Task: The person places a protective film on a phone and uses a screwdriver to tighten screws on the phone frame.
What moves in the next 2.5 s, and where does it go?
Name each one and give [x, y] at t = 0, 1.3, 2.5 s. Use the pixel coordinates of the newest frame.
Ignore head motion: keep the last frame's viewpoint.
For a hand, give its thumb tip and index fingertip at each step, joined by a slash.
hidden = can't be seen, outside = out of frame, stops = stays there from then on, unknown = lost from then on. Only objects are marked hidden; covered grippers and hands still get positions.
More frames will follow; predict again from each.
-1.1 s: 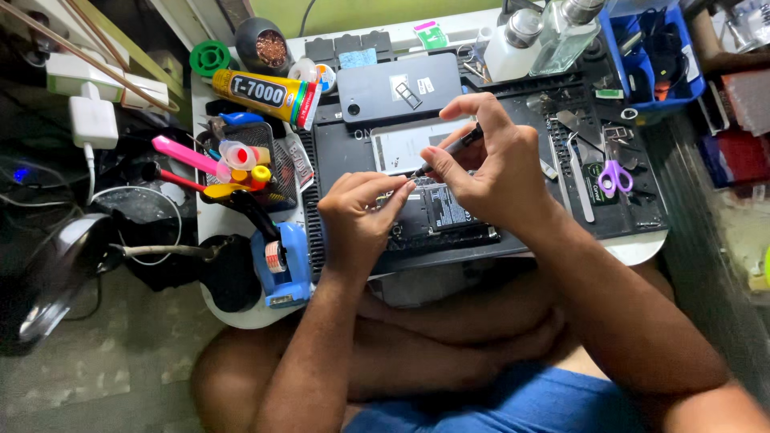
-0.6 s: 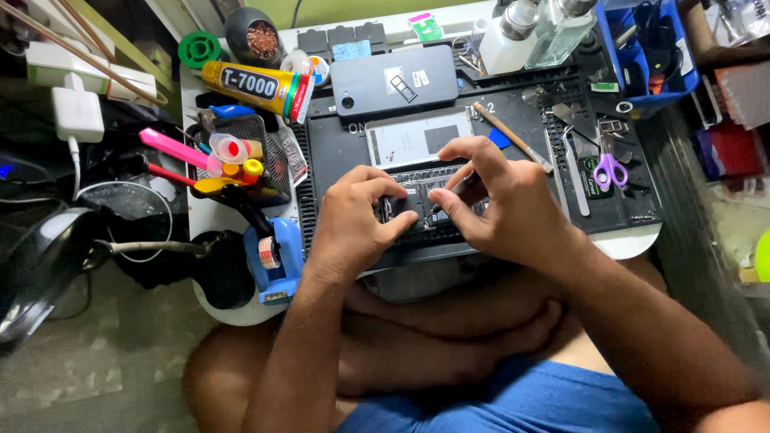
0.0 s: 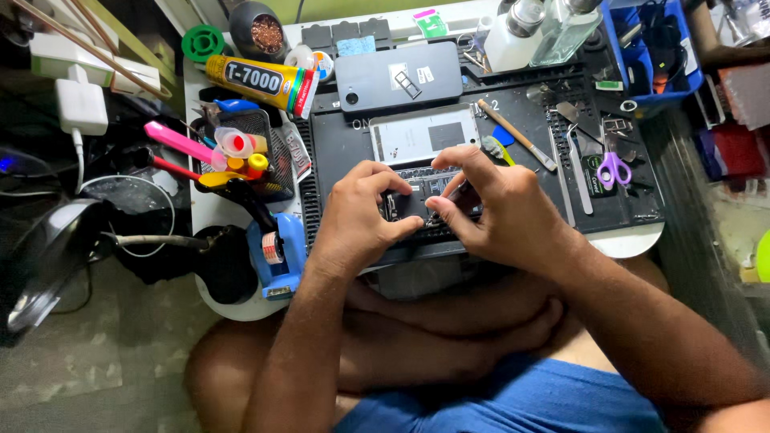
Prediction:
right hand: [440, 200]/[433, 165] [424, 219]/[421, 204] [432, 219]/[428, 206]

